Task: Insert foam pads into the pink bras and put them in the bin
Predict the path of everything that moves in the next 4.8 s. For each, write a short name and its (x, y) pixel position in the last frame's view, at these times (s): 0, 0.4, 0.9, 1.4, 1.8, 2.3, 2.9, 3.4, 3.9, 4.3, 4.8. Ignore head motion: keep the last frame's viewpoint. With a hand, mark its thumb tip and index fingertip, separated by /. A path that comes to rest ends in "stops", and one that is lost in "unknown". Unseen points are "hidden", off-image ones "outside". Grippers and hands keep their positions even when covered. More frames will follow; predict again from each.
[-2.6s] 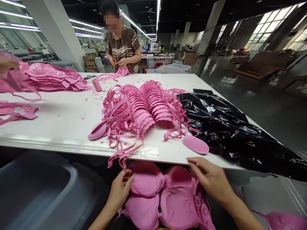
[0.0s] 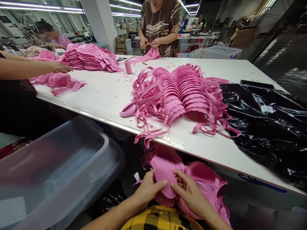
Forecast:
pink oval foam pad: (166, 181) (173, 181) (188, 192) (195, 183) (188, 181) (194, 202) (195, 186) (189, 189) (187, 193) (163, 189) (162, 196)
pink bra: (181, 202) (181, 202) (181, 202) (181, 202) (187, 195) (180, 200) stops
left hand: (170, 182)/(168, 175) (171, 173)/(167, 172) (183, 185)/(174, 180) (189, 179)/(180, 172) (183, 178)/(180, 168) (187, 204)/(187, 187) (157, 161)/(157, 154) (157, 167)/(157, 160) (160, 171)/(160, 169) (158, 172)/(159, 172) (161, 172)/(164, 170)
right hand: (169, 184)/(166, 176) (177, 197)/(172, 172) (189, 207)/(183, 186) (222, 198)/(216, 178) (215, 208)/(211, 198) (195, 201)/(190, 183) (195, 183)/(188, 175) (180, 170)/(184, 176) (183, 175)/(178, 170) (160, 169)/(164, 176) (161, 175)/(163, 183)

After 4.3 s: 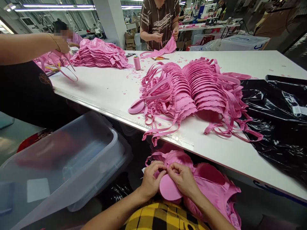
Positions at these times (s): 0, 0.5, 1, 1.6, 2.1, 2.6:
pink oval foam pad: (170, 188) (169, 194) (183, 183) (194, 179) (180, 179) (179, 173)
left hand: (165, 171)/(166, 170) (168, 171)/(171, 169) (164, 166)/(169, 163) (161, 161)/(161, 158) (180, 169)/(183, 169) (182, 177)/(183, 169)
right hand: (167, 167)/(171, 175) (167, 173)/(170, 181) (180, 164)/(180, 168) (197, 163)/(193, 165) (186, 173)/(181, 168) (188, 181)/(187, 165)

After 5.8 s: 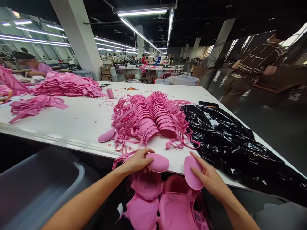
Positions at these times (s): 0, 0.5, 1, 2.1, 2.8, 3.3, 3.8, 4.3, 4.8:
pink oval foam pad: (157, 162) (159, 158) (160, 158) (167, 170) (178, 207) (183, 210) (189, 215) (192, 217) (189, 218)
pink oval foam pad: (193, 172) (192, 165) (191, 163) (192, 158) stops
left hand: (153, 160)/(155, 155) (154, 155)/(157, 149) (155, 155)/(157, 148) (170, 176)/(167, 169) (172, 201)/(172, 194) (178, 208)/(173, 198) (184, 217)/(183, 205) (185, 220)/(185, 212) (185, 220)/(180, 215)
right hand: (190, 165)/(188, 152) (190, 162)/(183, 152) (190, 160)/(184, 150) (194, 173)/(192, 165) (189, 221)/(177, 191) (187, 226)/(182, 211) (190, 227)/(187, 217) (189, 227)/(188, 217) (185, 223)/(178, 213)

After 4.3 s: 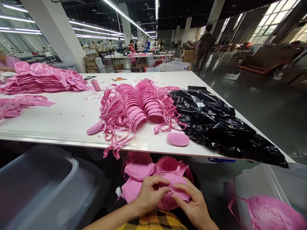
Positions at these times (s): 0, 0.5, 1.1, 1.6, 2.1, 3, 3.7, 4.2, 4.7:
pink oval foam pad: (177, 186) (174, 187) (172, 193) (165, 195) hidden hidden hidden hidden hidden
pink bra: (153, 193) (153, 193) (154, 188) (156, 186) (162, 189) (164, 193) (164, 195) (164, 201) (164, 201)
left hand: (170, 189)/(171, 183) (170, 189)/(166, 187) (167, 193)/(171, 192) (167, 193)/(165, 195) (168, 190)/(167, 196) (175, 192)/(177, 197) (171, 180)/(171, 178) (179, 183)/(173, 189) (178, 184)/(174, 194)
right hand: (173, 194)/(173, 187) (170, 192)/(165, 185) (171, 190)/(166, 188) (172, 198)/(166, 193) (183, 200)/(177, 197) (197, 197)/(188, 193) (183, 193)/(177, 191) (183, 194)/(178, 197) (182, 198)/(177, 198)

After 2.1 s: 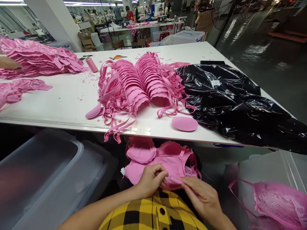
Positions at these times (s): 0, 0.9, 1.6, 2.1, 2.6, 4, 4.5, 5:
pink bra: (163, 171) (168, 176) (168, 177) (167, 182) (166, 181) (168, 181) stops
left hand: (169, 174)/(168, 180) (177, 174)/(179, 179) (173, 165)/(174, 162) (181, 167)/(174, 172) (180, 168)/(176, 177) (180, 170)/(177, 179) (183, 168)/(181, 179) (185, 167)/(182, 176)
right hand: (185, 184)/(179, 181) (200, 181)/(190, 177) (185, 177)/(179, 175) (185, 178)/(179, 180) (184, 181)/(178, 181) (186, 182)/(181, 178) (184, 179)/(181, 184) (183, 179)/(179, 175)

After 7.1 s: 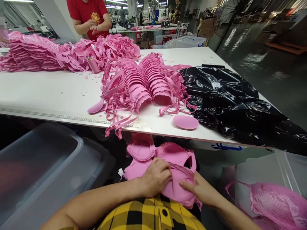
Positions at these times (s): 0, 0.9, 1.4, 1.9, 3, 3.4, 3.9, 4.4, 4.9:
pink bra: (169, 181) (160, 185) (157, 191) (204, 206) hidden hidden hidden (283, 205) (283, 205)
pink bra: (156, 152) (156, 152) (156, 152) (156, 152) (156, 152) (156, 152) (156, 152) (164, 159) (164, 157)
left hand: (171, 177)/(171, 175) (161, 167)/(165, 173) (154, 180)/(156, 183) (144, 195)/(157, 180) (277, 168)/outside outside (235, 177)/(250, 182) (154, 146)/(159, 144) (156, 163)/(159, 145)

